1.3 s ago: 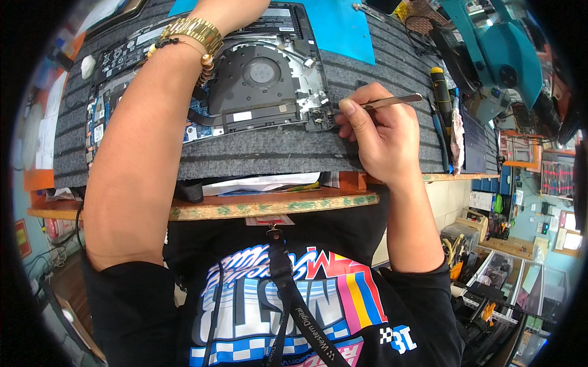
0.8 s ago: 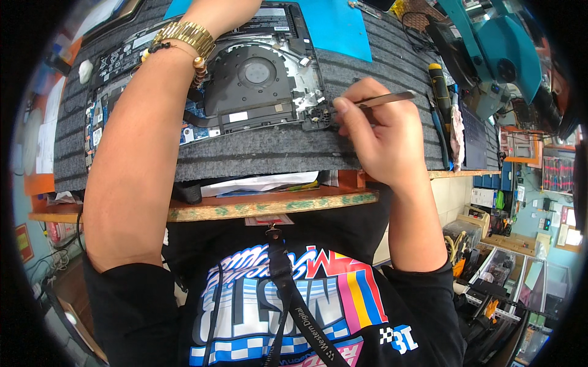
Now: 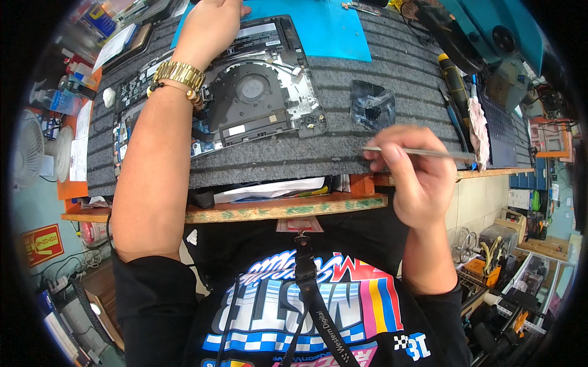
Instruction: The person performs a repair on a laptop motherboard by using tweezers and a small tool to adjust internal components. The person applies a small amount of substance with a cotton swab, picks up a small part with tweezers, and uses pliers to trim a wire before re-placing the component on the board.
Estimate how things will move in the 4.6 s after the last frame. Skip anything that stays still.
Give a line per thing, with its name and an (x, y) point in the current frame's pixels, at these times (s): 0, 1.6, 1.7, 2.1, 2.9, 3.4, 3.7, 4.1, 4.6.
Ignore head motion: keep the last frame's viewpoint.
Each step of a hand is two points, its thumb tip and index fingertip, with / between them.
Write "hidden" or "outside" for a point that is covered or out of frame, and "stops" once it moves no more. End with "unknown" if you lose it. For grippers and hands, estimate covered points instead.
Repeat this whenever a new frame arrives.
dark metal tweezers: (418, 152) (361, 73) (363, 74) (442, 135) (497, 180) (480, 165) (482, 166) (486, 171) (485, 173)
left hand: outside/(241, 16) outside/(240, 13) outside/(242, 13) outside/(234, 12) (424, 133)/(433, 125) (461, 128)/(455, 135) (470, 136)/(466, 149) (476, 143)/(469, 154) (472, 136)/(463, 150)
right hand: (389, 142)/(389, 140) (328, 94)/(335, 94) (329, 94)/(336, 93) (419, 126)/(412, 121) (492, 159)/(493, 158) (474, 147)/(477, 145) (478, 150)/(479, 148) (482, 156)/(482, 154) (481, 159)/(482, 156)

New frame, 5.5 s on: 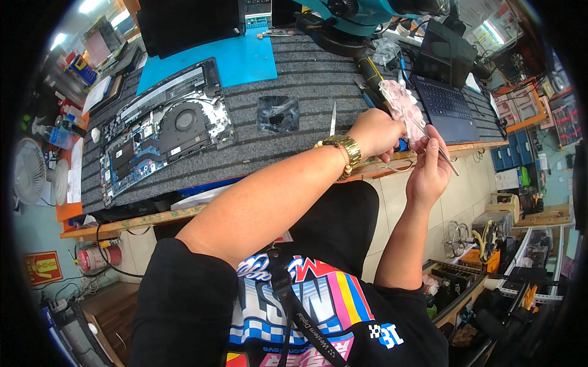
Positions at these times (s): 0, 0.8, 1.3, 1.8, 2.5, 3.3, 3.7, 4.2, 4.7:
dark metal tweezers: (443, 154) (427, 150) (442, 157) (443, 162) (433, 158) (439, 161) (444, 149) (421, 145) (424, 172)
silver pointed tweezers: (334, 120) (334, 120) (334, 120) (335, 130) (336, 144) (300, 91) (269, 99) (379, 107) (393, 117)
left hand: (402, 126)/(397, 139) (402, 125)/(396, 138) (396, 123)/(393, 139) (340, 127)/(339, 128) (326, 130)/(322, 131) (313, 100)/(310, 95) (283, 97)/(282, 99) (381, 111)/(374, 110) (400, 125)/(393, 122)
right hand: (433, 140)/(429, 128) (418, 143)/(414, 131) (438, 151)/(433, 138) (433, 156)/(431, 143) (423, 152)/(416, 138) (440, 152)/(426, 145) (443, 140)/(427, 130) (405, 143)/(408, 135) (411, 158)/(408, 158)

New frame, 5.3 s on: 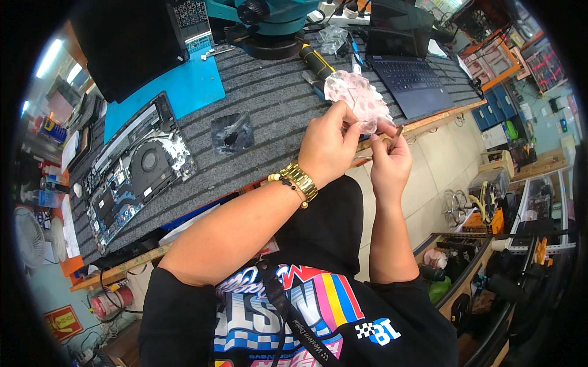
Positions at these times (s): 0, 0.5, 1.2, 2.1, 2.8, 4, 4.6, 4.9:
dark metal tweezers: (394, 139) (383, 136) (413, 135) (317, 106) (309, 127) (267, 127) stops
silver pointed tweezers: hidden hidden hidden hidden (217, 178) (201, 187) stops
white cotton ball: (77, 190) (77, 190) (77, 190) (77, 190) (77, 190) (138, 214) (154, 216) (150, 215)
left hand: (361, 124)/(352, 123) (358, 120)/(352, 121) (355, 116)/(347, 114) (198, 221)/(196, 214) (188, 207)/(186, 202) (141, 222)/(131, 213) (154, 225)/(147, 214) (152, 223)/(146, 212)
right hand: (373, 135)/(375, 127) (375, 132)/(375, 132) (392, 133)/(394, 126) (318, 120)/(312, 124) (320, 116)/(305, 111) (163, 210)/(152, 200) (170, 204)/(169, 202) (180, 191)/(180, 189)

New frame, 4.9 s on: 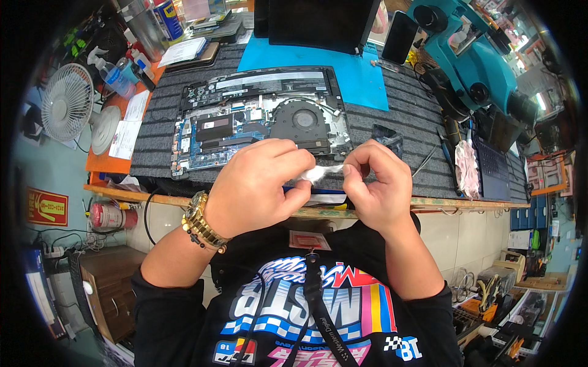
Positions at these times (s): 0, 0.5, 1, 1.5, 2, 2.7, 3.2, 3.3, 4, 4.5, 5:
white cotton ball: (312, 174) (170, 86) (174, 94) stops
tiny cotton wisp: (337, 169) (376, 170) (371, 176) (370, 184) (376, 177) (346, 171) (338, 170) (338, 171) (364, 163) (388, 180) (393, 181)
left hand: (299, 181)/(305, 168) (171, 94)/(164, 86) (294, 135)/(295, 120) (367, 190)/(364, 186) (329, 163)/(327, 160) (317, 165)/(314, 162) (332, 176)/(330, 173) (332, 176)/(330, 173) (310, 152)/(307, 152) (179, 74)/(181, 70) (166, 84)/(169, 83)
right hand: (348, 169)/(352, 168) (382, 172)/(385, 175) (380, 174)/(382, 176) (375, 185)/(381, 186) (383, 181)/(388, 182) (355, 176)/(360, 174) (345, 176)/(350, 172) (344, 176)/(350, 173) (368, 167)/(373, 168) (390, 181)/(393, 183) (395, 182)/(398, 184)

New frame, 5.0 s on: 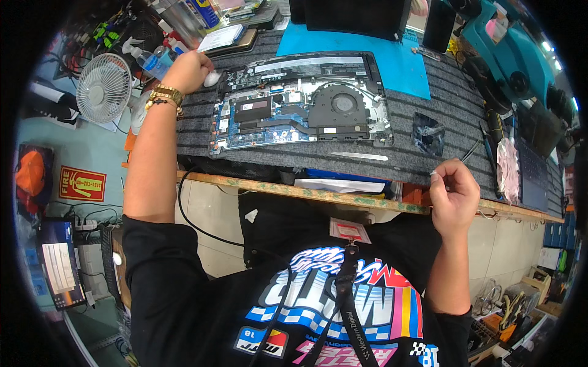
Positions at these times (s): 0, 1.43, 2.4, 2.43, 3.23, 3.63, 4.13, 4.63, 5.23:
dark metal tweezers: (469, 151) (469, 151) (460, 163) (460, 163) (485, 158) (476, 144) (462, 146) (434, 88) (428, 98)
silver pointed tweezers: (360, 156) (360, 156) (360, 156) (360, 156) (360, 156) (369, 158) (380, 142) (379, 65) (378, 73)
tiny cotton wisp: (433, 173) hidden hidden hidden (396, 119) stops
left hand: (205, 68)/(208, 68) (412, 158)/(420, 154) (391, 116)/(393, 115) (390, 116)/(393, 114) (377, 117)/(373, 114) (346, 165)/(347, 160) (356, 148)/(355, 142) (384, 79)/(382, 76) (388, 89)/(382, 92)
right hand: (435, 175)/(437, 177) (439, 165)/(436, 159) (477, 166)/(475, 160) (476, 166)/(475, 160) (468, 161)/(465, 148) (469, 147)/(469, 139) (456, 151)/(461, 143) (420, 100)/(421, 94) (418, 111)/(418, 103)

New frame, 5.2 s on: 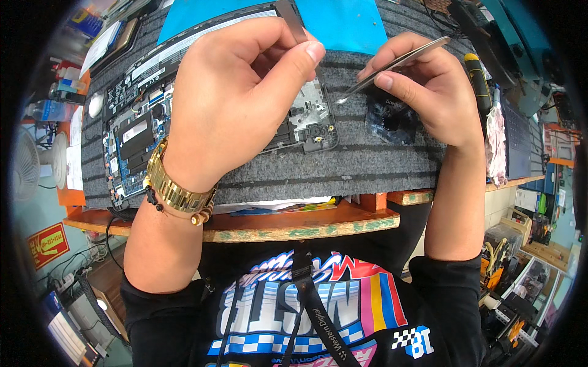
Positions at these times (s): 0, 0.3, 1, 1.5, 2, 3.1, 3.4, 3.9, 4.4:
dark metal tweezers: (395, 64) (395, 68) (418, 133) (397, 167) (392, 169) (390, 175) (389, 176) (388, 177) (381, 179)
silver pointed tweezers: (296, 29) (317, 55) (314, 58) (330, 70) (338, 75) (344, 79) stops
tiny cotton wisp: (342, 101) (340, 101) (345, 126) (338, 127) (336, 126) (336, 131) hidden hidden hidden
left hand: (317, 54)/(308, 59) (325, 75)/(311, 80) (317, 80)/(308, 76) (330, 96)/(319, 95) (335, 103)/(327, 98) stops
right hand: (375, 80)/(373, 68) (374, 83)/(373, 73) (395, 123)/(406, 118) (372, 142)/(386, 148) (364, 143)/(380, 148) (364, 149)/(385, 154) (362, 147)/(383, 152) (366, 148)/(382, 152) (358, 147)/(367, 154)

